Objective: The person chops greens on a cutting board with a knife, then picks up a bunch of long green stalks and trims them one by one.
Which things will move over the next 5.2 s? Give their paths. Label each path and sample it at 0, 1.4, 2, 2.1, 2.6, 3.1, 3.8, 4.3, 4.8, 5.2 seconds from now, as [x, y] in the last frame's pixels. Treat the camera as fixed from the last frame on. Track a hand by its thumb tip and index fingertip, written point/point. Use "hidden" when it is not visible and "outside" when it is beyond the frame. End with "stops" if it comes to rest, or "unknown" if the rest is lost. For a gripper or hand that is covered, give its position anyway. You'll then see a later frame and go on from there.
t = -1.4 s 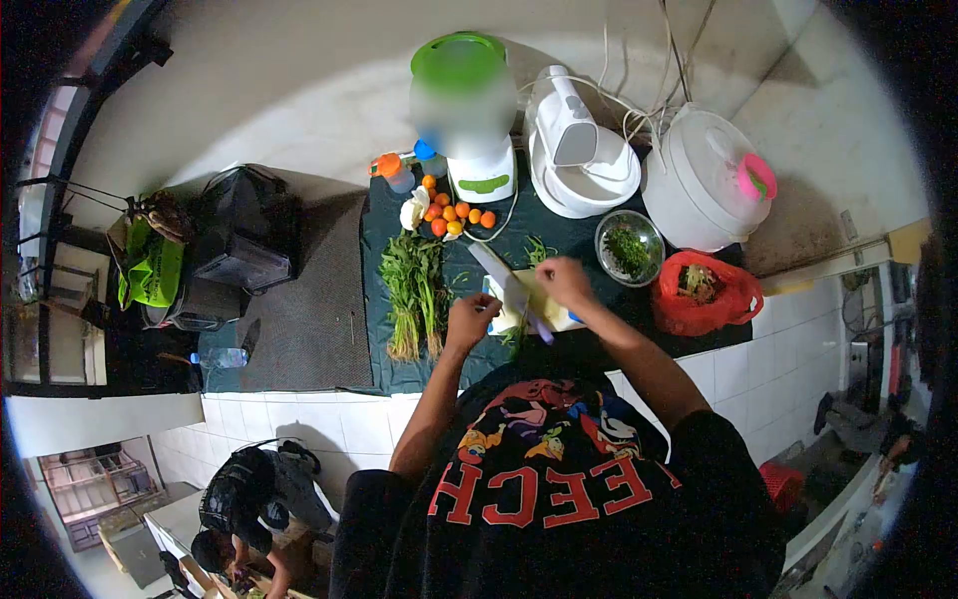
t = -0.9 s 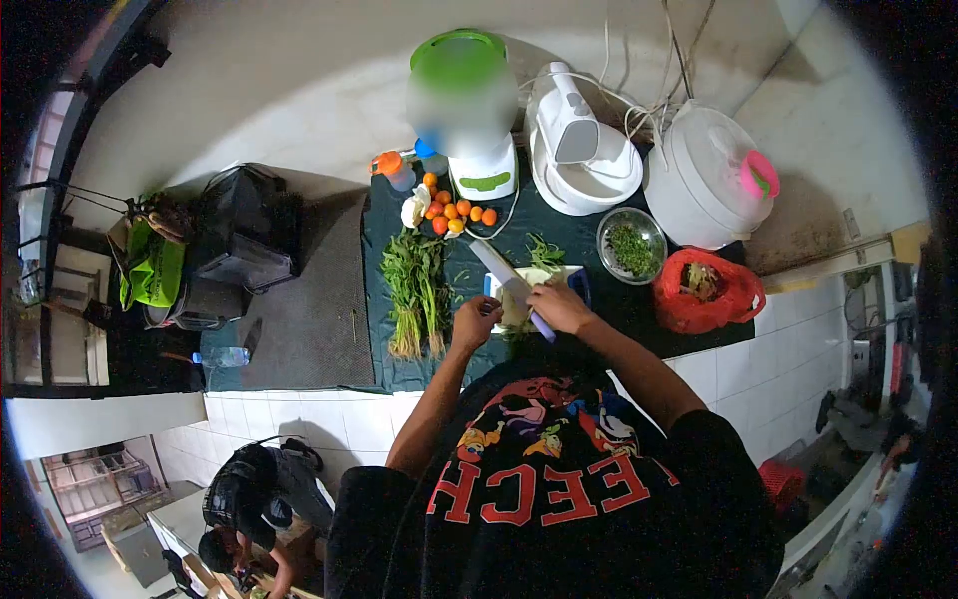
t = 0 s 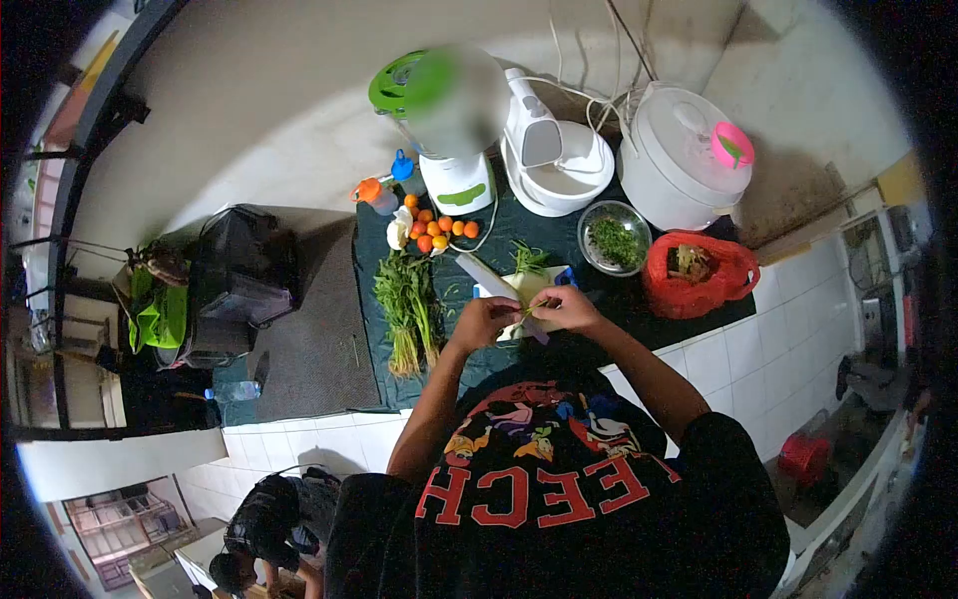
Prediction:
single green stalk: [525, 313] [511, 312] [519, 313] [520, 312] [515, 312] [520, 306] [502, 301] [505, 308] [512, 333] [511, 340]
left hand: [520, 311]/[520, 306] [507, 298]/[511, 295] [507, 295]/[509, 292] [511, 295]/[512, 293] [509, 294]/[510, 293] [516, 294]/[519, 291] [489, 284]/[495, 279] [500, 299]/[504, 297] [505, 317]/[509, 317] [505, 330]/[508, 328]
right hand: [535, 309]/[534, 303] [528, 271]/[529, 266] [521, 304]/[521, 300] [522, 304]/[522, 301] [518, 303]/[517, 304] [518, 301]/[527, 302] [507, 299]/[506, 299] [508, 305]/[510, 307] [514, 321]/[516, 319] [512, 335]/[516, 334]

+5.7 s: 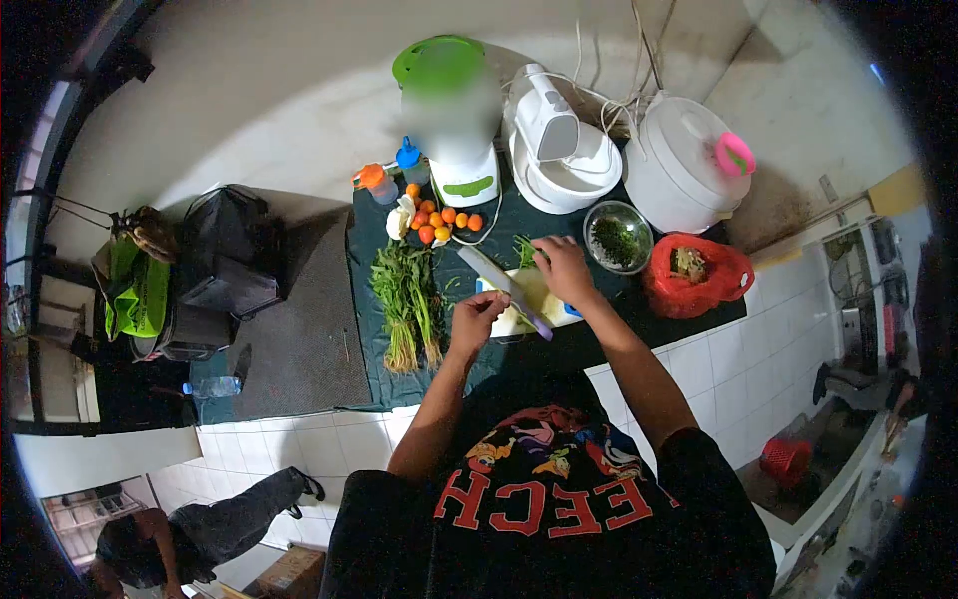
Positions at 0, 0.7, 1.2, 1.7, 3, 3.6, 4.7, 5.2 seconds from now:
single green stalk: [506, 301] [517, 308] [500, 317] hidden [565, 310] [584, 316] [580, 302] [565, 302]
left hand: [505, 293]/[505, 295] [515, 296]/[515, 299] [502, 316]/[493, 315] [503, 320]/[499, 312] [551, 303]/[554, 296] [575, 315]/[574, 311] [577, 307]/[571, 295] [558, 303]/[549, 293]
right hand: [535, 249]/[537, 245] [521, 306]/[523, 305] [546, 259]/[548, 251] [529, 331]/[528, 325] [579, 311]/[579, 311] [602, 303]/[590, 311] [592, 305]/[588, 292] [580, 301]/[578, 295]

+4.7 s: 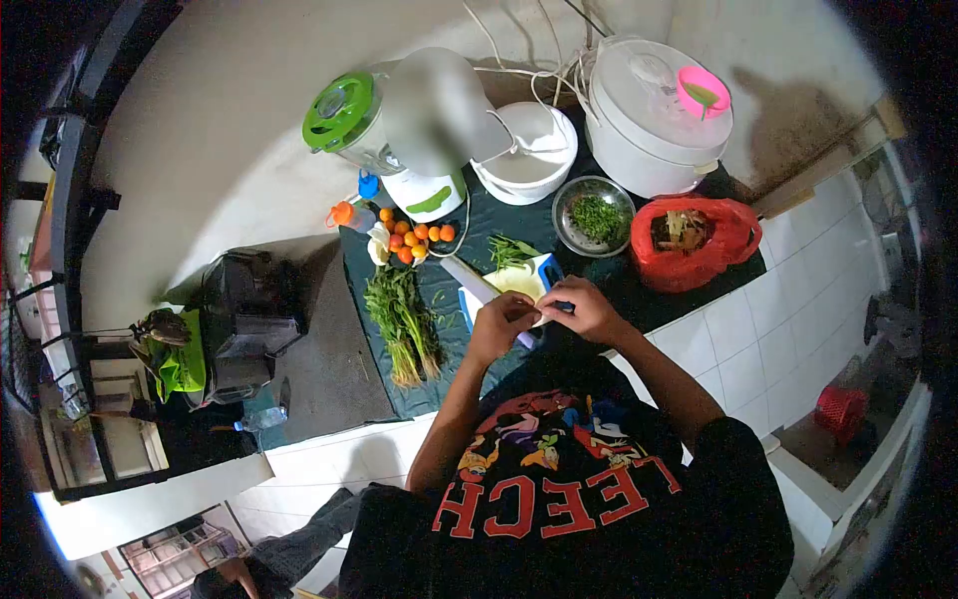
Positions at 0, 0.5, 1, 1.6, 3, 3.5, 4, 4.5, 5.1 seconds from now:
single green stalk: [537, 308] [525, 309] [529, 306] [521, 296] [521, 314] [492, 305] [489, 311] [486, 316] hidden
left hand: [537, 313]/[531, 300] [519, 311]/[510, 301] [524, 295]/[515, 283] [508, 285]/[498, 277] [522, 318]/[513, 303] [505, 301]/[496, 293] [485, 258]/[481, 250] [469, 416]/[472, 411] [477, 313]/[471, 302]
right hand: [547, 311]/[541, 298] [539, 306]/[537, 299] [540, 307]/[540, 303] [537, 298]/[541, 294] [530, 316]/[531, 307] [641, 242]/[645, 238] [663, 286]/[665, 281] [571, 332]/[576, 324] [505, 325]/[507, 306]

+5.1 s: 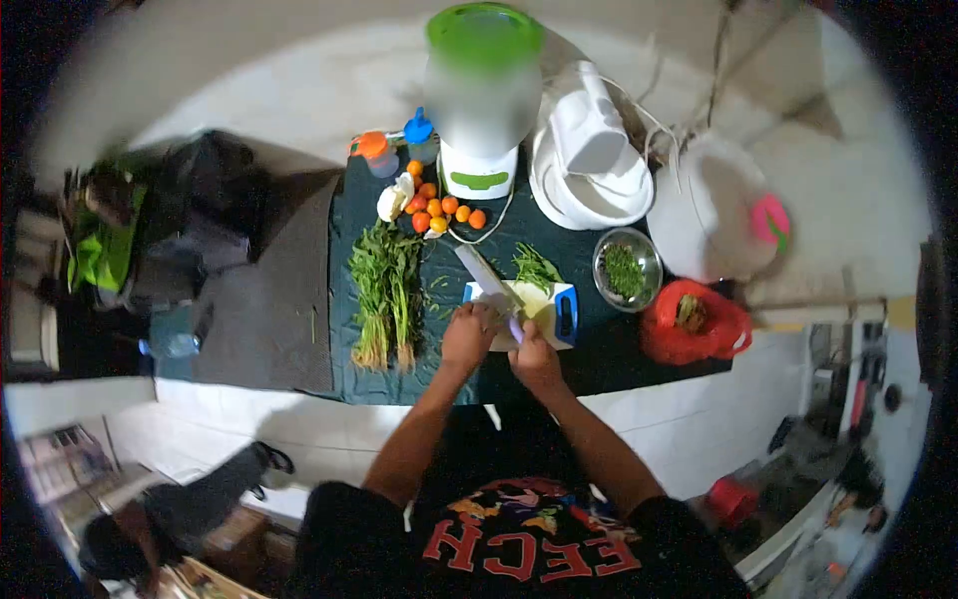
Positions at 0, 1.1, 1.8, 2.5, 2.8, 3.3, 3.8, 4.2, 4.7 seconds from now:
knife with lilac handle: [493, 289] [612, 378] [623, 385] [615, 375] [603, 385] [573, 399] [540, 376] [521, 384] [518, 386]
single green stalk: hidden hidden [540, 360] [536, 406] [528, 406] [512, 411] [501, 403] [486, 404] [488, 409]
left hand: [492, 320]/[488, 305] [522, 328]/[528, 312] [524, 357]/[539, 347] [536, 400]/[543, 389] [530, 398]/[538, 388] [513, 404]/[520, 394] [500, 397]/[510, 381] [490, 403]/[499, 347] [493, 409]/[501, 352]
right hand: [514, 342]/[525, 324] [567, 449]/[592, 433] [618, 458]/[601, 401] [611, 450]/[549, 396] [600, 461]/[542, 435] [578, 473]/[523, 440] [554, 463]/[513, 398] [547, 464]/[507, 427] [542, 470]/[516, 395]

